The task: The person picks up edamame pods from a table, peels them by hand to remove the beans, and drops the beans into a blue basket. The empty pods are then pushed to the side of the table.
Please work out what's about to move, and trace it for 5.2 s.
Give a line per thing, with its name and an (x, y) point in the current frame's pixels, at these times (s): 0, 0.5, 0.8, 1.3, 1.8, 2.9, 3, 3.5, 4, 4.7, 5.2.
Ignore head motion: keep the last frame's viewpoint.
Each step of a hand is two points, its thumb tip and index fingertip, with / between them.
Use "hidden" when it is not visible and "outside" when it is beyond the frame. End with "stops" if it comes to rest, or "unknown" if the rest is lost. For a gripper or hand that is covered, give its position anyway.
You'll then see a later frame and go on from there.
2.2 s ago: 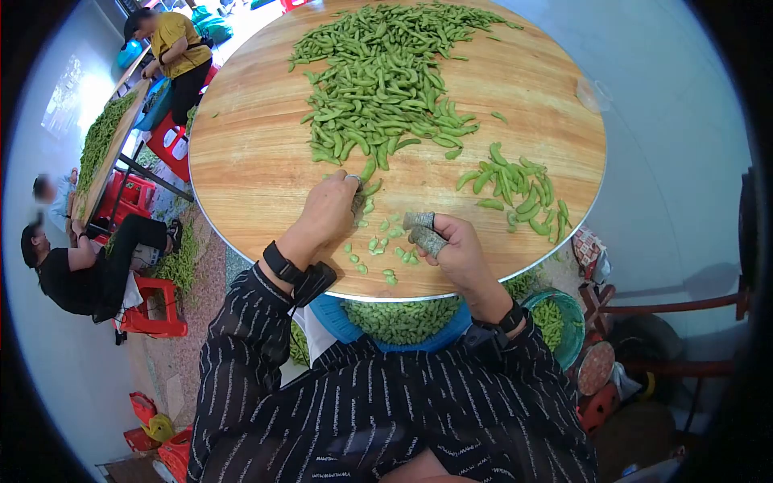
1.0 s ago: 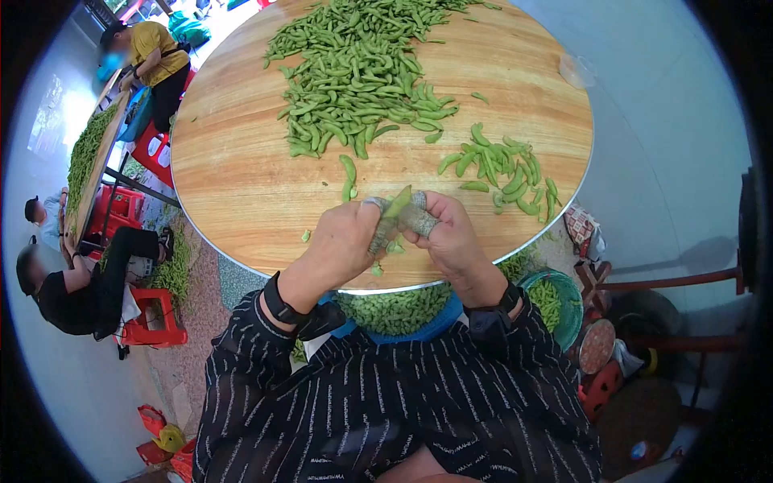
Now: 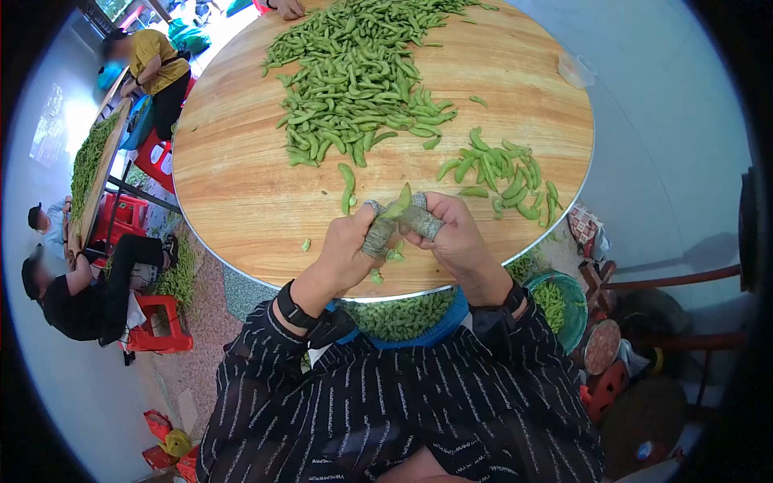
green edamame pod: (399, 204) (398, 198) (400, 201) (387, 207) (384, 206) (396, 203) (397, 202) (460, 184) stops
green edamame pod: hidden (386, 270) (386, 270) (386, 270) (386, 270) (386, 270) (386, 270) (395, 249) (394, 237) (404, 228) (407, 230)
left hand: (399, 235)/(385, 224) (385, 207)/(393, 224) (392, 234)/(382, 215) (370, 187)/(387, 210) (378, 225)/(387, 214) (387, 226)/(383, 223) (388, 224)/(382, 219) (383, 258)/(384, 246) (388, 244)/(384, 231) (392, 259)/(384, 238) (392, 260)/(383, 243)
right hand: (411, 227)/(403, 217) (406, 216)/(400, 213) (411, 227)/(403, 217) (406, 219)/(395, 211) (411, 226)/(404, 217) (415, 230)/(410, 217) (424, 219)/(421, 205) (488, 205)/(488, 186) (420, 248)/(418, 235) (422, 241)/(410, 243) (416, 238)/(409, 236)

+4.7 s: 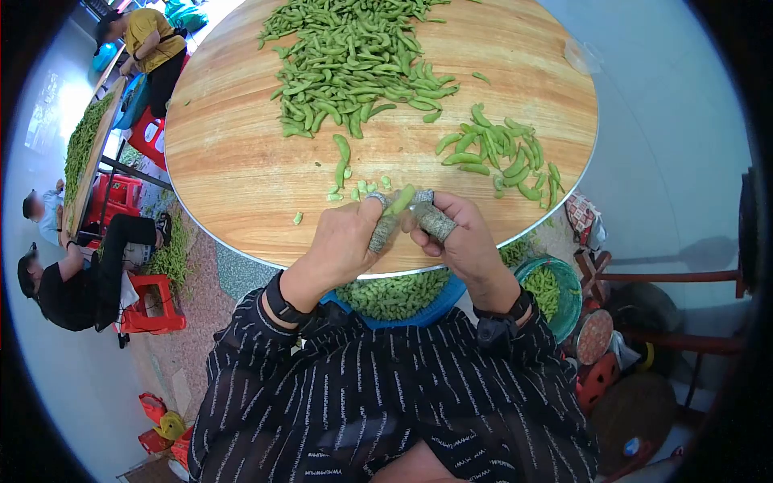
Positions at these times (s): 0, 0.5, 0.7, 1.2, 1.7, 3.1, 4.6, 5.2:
green edamame pod: (401, 200) (404, 204) (399, 201) (393, 193) (386, 191) (384, 190) (384, 180) hidden
left hand: (387, 234)/(380, 211) (387, 235)/(378, 216) (398, 236)/(385, 220) (379, 192)/(385, 198) (383, 212)/(388, 206) (368, 217)/(369, 198) (373, 207)/(372, 195) (281, 224)/(279, 199)
right hand: (420, 215)/(407, 217) (414, 212)/(406, 209) (410, 218)/(402, 209) (405, 216)/(395, 211) (397, 205)/(395, 208) (406, 202)/(398, 199) (401, 190)/(394, 185) (470, 194)/(465, 181)

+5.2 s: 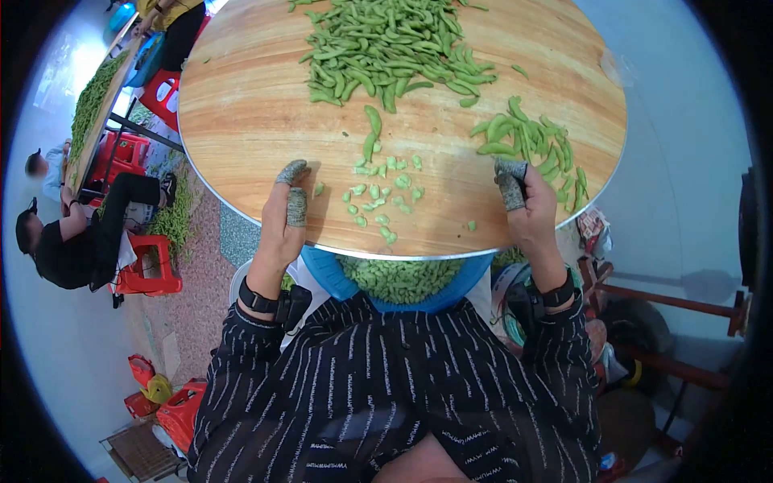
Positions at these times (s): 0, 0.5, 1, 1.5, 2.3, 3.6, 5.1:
green edamame pod: (368, 145) (368, 145) (365, 150) (404, 177) (410, 179) (408, 190) (410, 186)
left hand: (302, 193)/(301, 167) (337, 168)/(344, 158) (357, 151)/(348, 143) (396, 173)/(399, 174) (400, 189)/(400, 180) (391, 172)/(406, 187) (395, 200)/(403, 177)
right hand: (504, 187)/(501, 172) (440, 169)/(437, 159) (410, 192)/(401, 180) (425, 195)/(412, 186) (416, 204)/(408, 193) (414, 203)/(409, 196) (432, 195)/(428, 183)

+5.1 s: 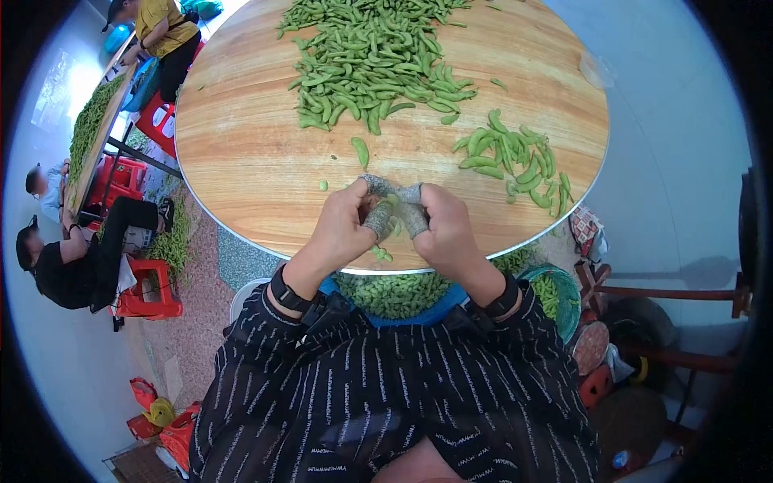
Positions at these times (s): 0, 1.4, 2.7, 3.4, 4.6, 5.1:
green edamame pod: (361, 151) (361, 151) (361, 151) (361, 151) (364, 149) (395, 186)
left hand: (381, 217)/(388, 195) (389, 236)/(387, 209) (389, 216)/(389, 215) (380, 213)/(390, 208) (346, 153)/(355, 141) (382, 200)/(389, 201)
right hand: (415, 210)/(410, 199) (412, 226)/(404, 222) (407, 211)/(398, 200) (401, 219)/(396, 210) (432, 195)/(432, 179) (416, 204)/(402, 197)

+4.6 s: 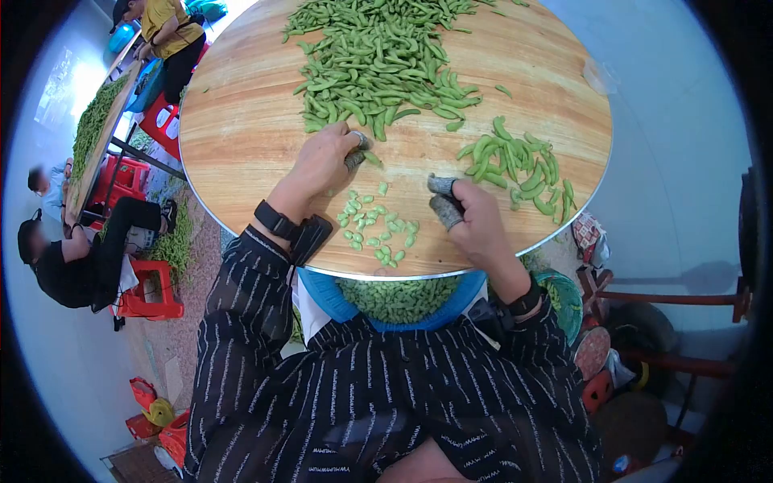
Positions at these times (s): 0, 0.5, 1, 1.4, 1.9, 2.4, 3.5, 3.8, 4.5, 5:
green edamame pod: (370, 156) (402, 194) (404, 217) (405, 221) (415, 207) (421, 199) (407, 206) (426, 184) (399, 199) hidden
left hand: (352, 159)/(361, 147) (388, 207)/(395, 208) (391, 231)/(396, 230) (389, 235)/(396, 233) (404, 231)/(397, 210) (405, 208)/(411, 217) (401, 213)/(398, 200) (389, 214)/(390, 197) (400, 213)/(402, 200) (346, 202)/(343, 184)
right hand: (437, 202)/(437, 186) (422, 211)/(408, 205) (419, 218)/(413, 227) (416, 229)/(413, 229) (420, 222)/(416, 218) (427, 213)/(425, 207) (425, 220)/(419, 214) (441, 197)/(440, 196) (420, 223)/(414, 207) (508, 167)/(511, 161)

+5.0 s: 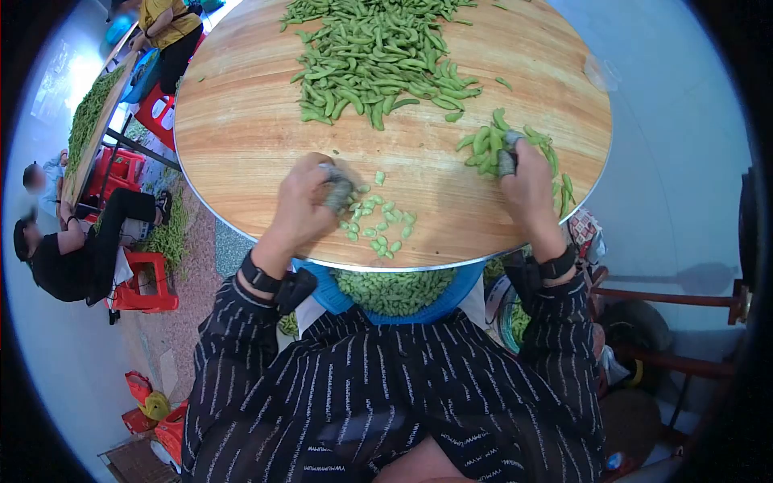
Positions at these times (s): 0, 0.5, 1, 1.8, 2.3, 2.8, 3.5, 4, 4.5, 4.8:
pile of empty pods: (507, 152) (546, 160) (582, 240) hidden hidden hidden hidden hidden hidden hidden
handful of shelled beans: (378, 220) (393, 227) hidden hidden hidden hidden hidden hidden hidden hidden
bunch of unshelled edamame pods: (373, 72) (373, 72) (373, 72) (373, 72) (373, 72) (362, 69) (382, 109) stops
green edamame pod: hidden hidden hidden hidden hidden hidden hidden hidden (368, 144) (395, 212)
left hand: (342, 192)/(340, 173) (407, 220)/(408, 171) (409, 309)/(427, 291) (487, 249)/(502, 232) (314, 88)/(305, 76) unknown
right hand: (508, 159)/(511, 153) (473, 145)/(467, 134) (574, 226)/(573, 212) (541, 143)/(535, 136) (550, 86)/(551, 75) (379, 27)/(369, 16) (444, 122)/(424, 92) (455, 260)/(450, 167) (407, 169)/(411, 133) (401, 213)/(401, 203)

